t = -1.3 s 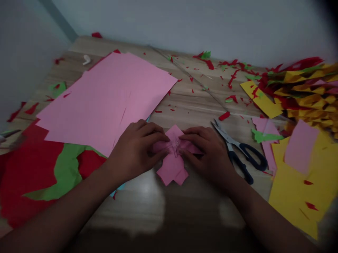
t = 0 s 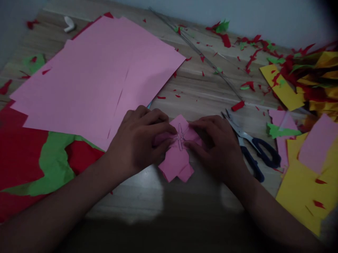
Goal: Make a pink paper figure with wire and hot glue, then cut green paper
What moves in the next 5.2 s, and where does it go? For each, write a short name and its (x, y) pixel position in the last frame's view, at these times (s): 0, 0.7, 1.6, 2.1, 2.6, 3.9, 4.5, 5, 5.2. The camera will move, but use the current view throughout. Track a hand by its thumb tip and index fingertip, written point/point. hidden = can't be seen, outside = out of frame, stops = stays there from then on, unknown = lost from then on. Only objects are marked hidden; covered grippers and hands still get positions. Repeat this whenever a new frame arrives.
left hand: (170, 138)/(173, 134) (169, 138)/(179, 128) (171, 137)/(176, 129) (172, 138)/(174, 134) (171, 137)/(174, 132) (171, 137)/(174, 132) (171, 137)/(175, 133) (171, 137)/(177, 130) (172, 137)/(182, 132)

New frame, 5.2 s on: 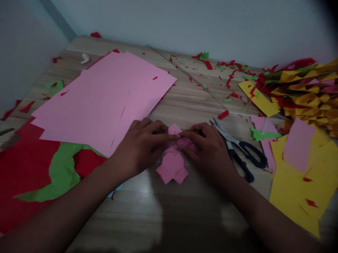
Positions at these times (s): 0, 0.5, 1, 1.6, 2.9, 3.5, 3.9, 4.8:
left hand: (168, 143)/(177, 139) (167, 143)/(176, 139) (165, 137)/(171, 127) (167, 141)/(160, 142) (167, 144)/(168, 133) (168, 143)/(167, 137) stops

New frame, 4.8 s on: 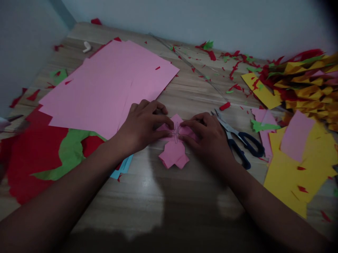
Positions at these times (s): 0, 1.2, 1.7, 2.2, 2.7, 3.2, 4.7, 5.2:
right hand: (181, 135)/(182, 126) (181, 135)/(181, 125) (182, 135)/(181, 125) (181, 135)/(181, 126) (182, 135)/(181, 125) (182, 135)/(181, 125) (191, 133)/(183, 125) (185, 136)/(182, 125)

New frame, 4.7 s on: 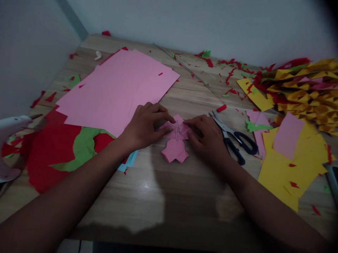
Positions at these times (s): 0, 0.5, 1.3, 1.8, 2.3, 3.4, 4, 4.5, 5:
left hand: (171, 128)/(173, 123) (170, 132)/(173, 124) (171, 128)/(173, 127) (171, 128)/(180, 120) (172, 130)/(178, 122) (169, 130)/(170, 128) (170, 129)/(172, 126) stops
right hand: (190, 131)/(183, 124) (185, 135)/(182, 125) stops

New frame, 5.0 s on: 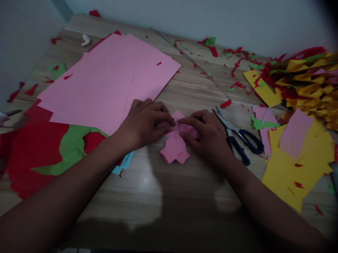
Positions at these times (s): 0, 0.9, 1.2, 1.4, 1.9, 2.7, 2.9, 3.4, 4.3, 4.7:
left hand: (170, 127)/(172, 125) (169, 127)/(173, 125) (169, 127)/(172, 125) (169, 127)/(172, 125) (168, 127)/(173, 126) (169, 127)/(172, 125) (170, 127)/(173, 125) (168, 117)/(165, 112) (159, 105)/(160, 110) (162, 110)/(158, 122)
right hand: (183, 132)/(179, 122) (190, 130)/(185, 121) (185, 132)/(182, 122) (185, 132)/(181, 118) (185, 133)/(181, 117) (183, 133)/(178, 120) (183, 134)/(178, 119) (192, 130)/(186, 119) (196, 127)/(193, 118) (196, 127)/(192, 118)

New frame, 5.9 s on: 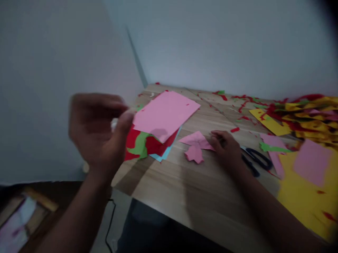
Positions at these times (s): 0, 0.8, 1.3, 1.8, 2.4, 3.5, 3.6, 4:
white hot glue gun: (115, 125) (97, 126) (253, 157) (234, 157) (223, 151) (222, 148) stops
left hand: (129, 114)/(122, 121) (101, 152)/(94, 145) (190, 132)/(190, 132) (191, 141)/(193, 136) (189, 141)/(193, 136) stops
right hand: (211, 138)/(210, 133) (117, 190)/(123, 162) (234, 165)/(226, 157) (217, 157)/(216, 162) (210, 151)/(213, 161) (210, 151)/(215, 167) stops

